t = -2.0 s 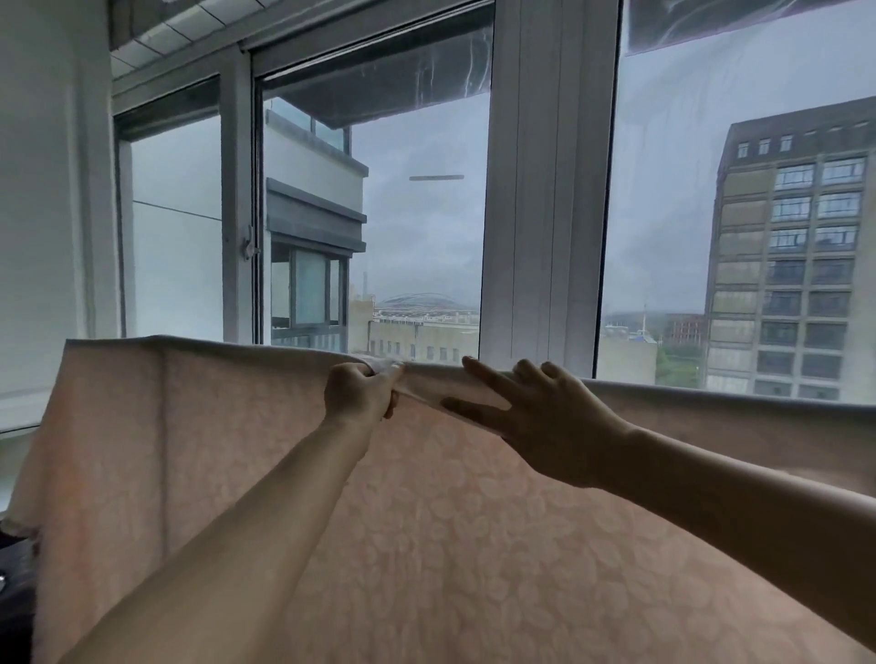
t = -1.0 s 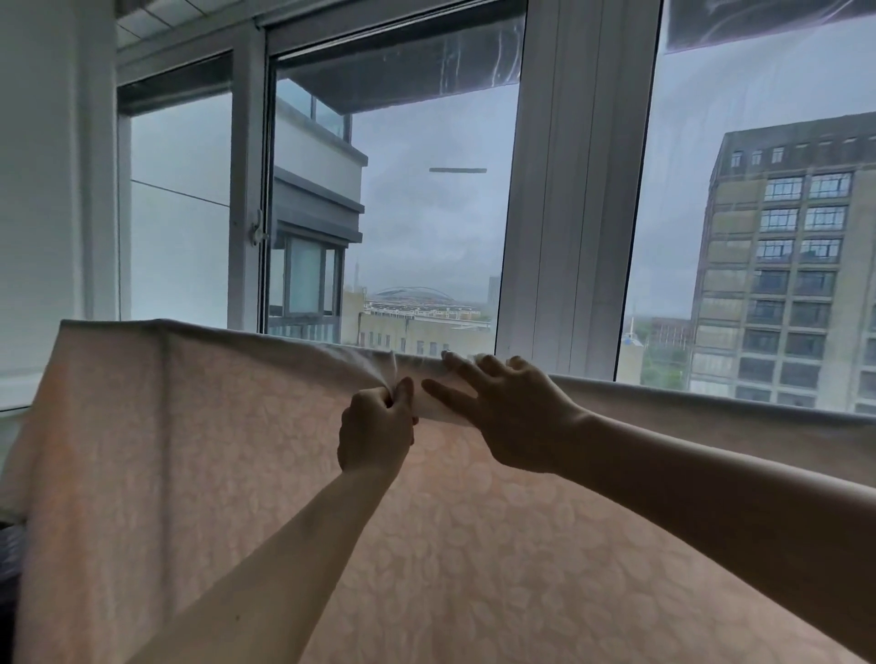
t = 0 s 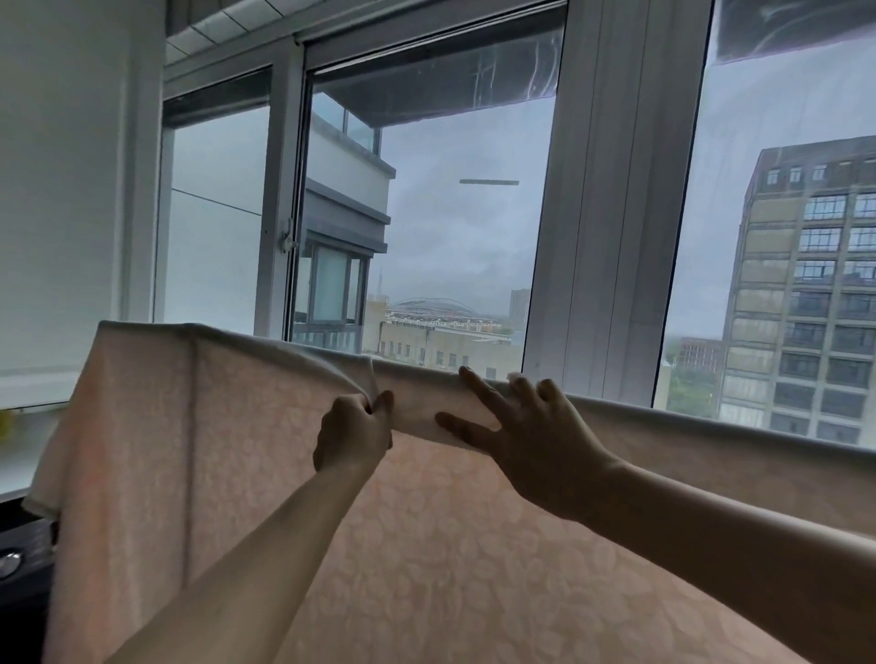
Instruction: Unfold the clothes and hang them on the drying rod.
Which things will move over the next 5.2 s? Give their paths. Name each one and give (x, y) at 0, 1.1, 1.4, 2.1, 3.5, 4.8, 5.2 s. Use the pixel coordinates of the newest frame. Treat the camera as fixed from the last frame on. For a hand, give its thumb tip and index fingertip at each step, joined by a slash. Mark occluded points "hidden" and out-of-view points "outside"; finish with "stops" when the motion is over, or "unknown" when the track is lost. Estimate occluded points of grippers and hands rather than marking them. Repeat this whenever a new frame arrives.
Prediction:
pink leaf-patterned sheet: (445, 518) (428, 504) (411, 498) (397, 496) (364, 477) (318, 469) (321, 463)
left hand: (386, 387)/(388, 418) (349, 366)/(350, 399) (331, 378)/(333, 416) (335, 373)/(338, 402) (305, 330)/(305, 366) (286, 348)/(291, 378) (302, 328)/(288, 356)
right hand: (498, 458)/(446, 409) (447, 442)/(404, 402) (430, 425)/(382, 373) (406, 432)/(368, 395) (365, 409)/(332, 371) (338, 406)/(303, 369) (350, 415)/(318, 377)

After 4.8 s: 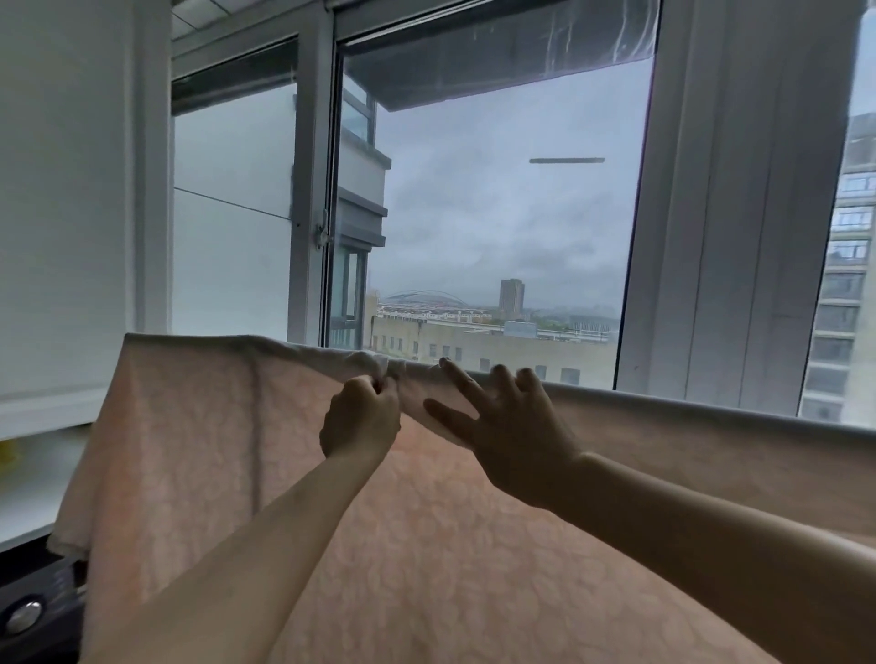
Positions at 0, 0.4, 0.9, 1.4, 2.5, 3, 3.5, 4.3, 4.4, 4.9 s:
pink leaf-patterned sheet: (452, 518) (453, 509) (442, 509) (433, 508) (413, 487) (395, 493) (385, 483) (381, 476) (374, 476) (367, 472)
left hand: (388, 364)/(393, 400) (407, 339)/(389, 373) (374, 361)/(371, 384) (365, 375)/(363, 405) (362, 341)/(358, 368) (334, 380)/(337, 407) (331, 376)/(332, 405) (336, 337)/(330, 361) (325, 336)/(324, 360) (305, 367)/(306, 398)
right hand: (467, 436)/(423, 392) (481, 446)/(435, 399) (485, 441)/(436, 393) (476, 453)/(426, 395) (411, 409)/(367, 367) (404, 413)/(362, 371) (364, 396)/(332, 350) (376, 398)/(336, 363) (372, 398)/(331, 362) (369, 404)/(331, 357)

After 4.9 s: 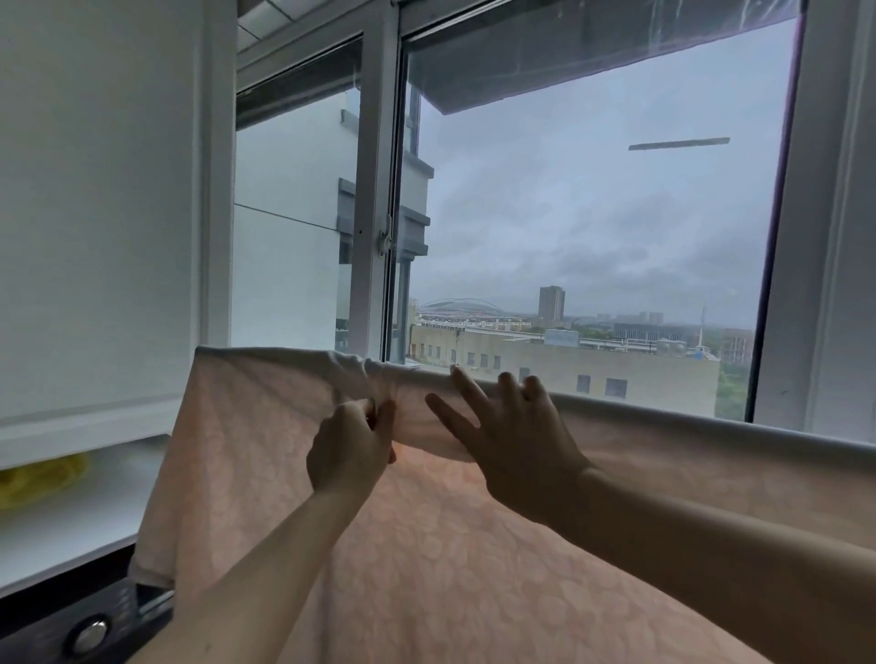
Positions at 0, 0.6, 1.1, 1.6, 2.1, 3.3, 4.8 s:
pink leaf-patterned sheet: (472, 527) (452, 506) (445, 499) (380, 495) (372, 488) (376, 470) (373, 476)
left hand: (390, 392)/(391, 427) (366, 346)/(369, 389) (366, 347)/(369, 375) (325, 368)/(316, 398) (335, 392)/(326, 414) (313, 388)/(336, 367) (302, 342)/(322, 330)
right hand: (470, 440)/(427, 381) (429, 421)/(397, 367) (428, 423)/(395, 365) (423, 443)/(393, 383) (411, 428)/(374, 373) (400, 420)/(367, 368) (383, 411)/(351, 369)

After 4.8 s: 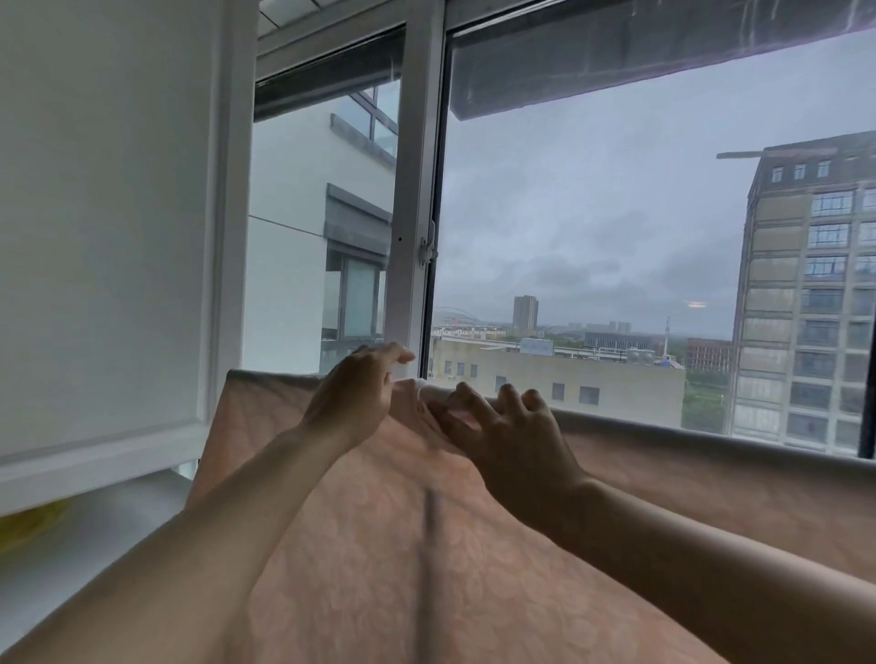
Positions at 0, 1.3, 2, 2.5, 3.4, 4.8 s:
pink leaf-patterned sheet: (493, 541) (489, 538) (483, 536) (462, 535) (432, 509) (383, 487)
left hand: (386, 371)/(408, 356) (334, 418)/(349, 398) (374, 433)/(385, 432) (372, 442)/(374, 441) (346, 421)/(364, 387) (325, 371)/(353, 368)
right hand: (493, 456)/(449, 404) (484, 457)/(432, 400) (479, 447)/(425, 396) (460, 449)/(411, 387) (403, 421)/(357, 380) (394, 433)/(348, 384)

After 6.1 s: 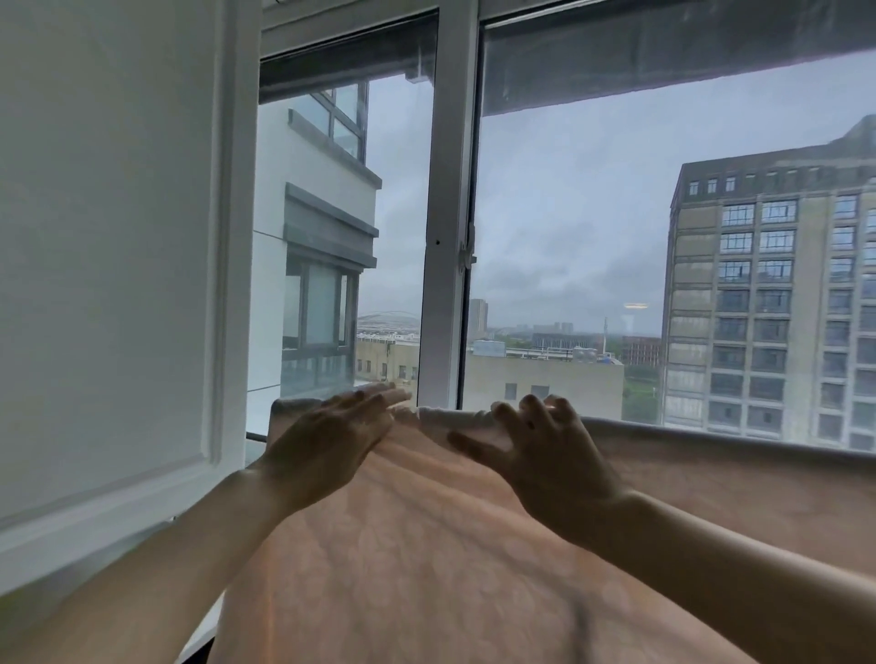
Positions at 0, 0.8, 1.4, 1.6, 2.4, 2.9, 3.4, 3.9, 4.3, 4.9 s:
pink leaf-patterned sheet: (506, 555) (502, 555) (479, 549) (461, 534) (456, 525) (434, 525) (441, 523) (440, 524) (435, 538) (438, 534)
left hand: (380, 437)/(398, 423) (340, 465)/(392, 402) (343, 500)/(364, 455) (343, 487)/(354, 457) (301, 405)/(308, 409) (265, 450)/(282, 439) (306, 393)/(315, 399) (255, 404)/(270, 406) (228, 431)/(256, 434) (283, 395)/(289, 395)
right hand: (514, 469)/(455, 426) (502, 488)/(455, 452) (402, 492)/(402, 419) (403, 481)/(387, 430) (410, 468)/(388, 430) (401, 467)/(376, 432) (408, 467)/(391, 440) (389, 465)/(361, 430) (395, 472)/(371, 438) (396, 468)/(392, 445)

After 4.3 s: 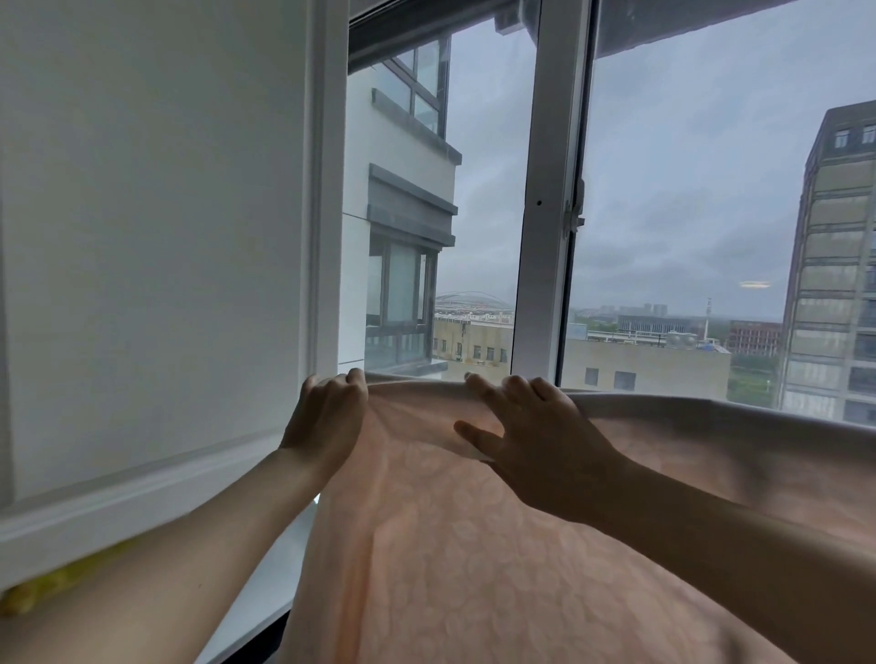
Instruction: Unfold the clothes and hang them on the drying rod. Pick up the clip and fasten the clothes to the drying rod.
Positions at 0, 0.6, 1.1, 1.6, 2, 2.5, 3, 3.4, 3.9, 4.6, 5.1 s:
pink leaf-patterned sheet: (547, 545) (549, 538) (480, 513) (480, 495) (503, 517) (489, 529) (490, 582) outside stops
left hand: (322, 404)/(349, 408) (375, 369)/(380, 369) (349, 373)/(343, 383) (373, 327)/(372, 335) (363, 401)/(373, 414) (356, 394)/(358, 399) (341, 438)/(344, 433) (218, 542)/(235, 521) outside outside unknown
right hand: (497, 462)/(469, 421) (498, 457)/(492, 431) (395, 402)/(366, 373) (420, 323)/(424, 327) (393, 364)/(409, 372) (385, 358)/(397, 370) (359, 402)/(361, 372) (303, 509)/(308, 482) outside outside outside

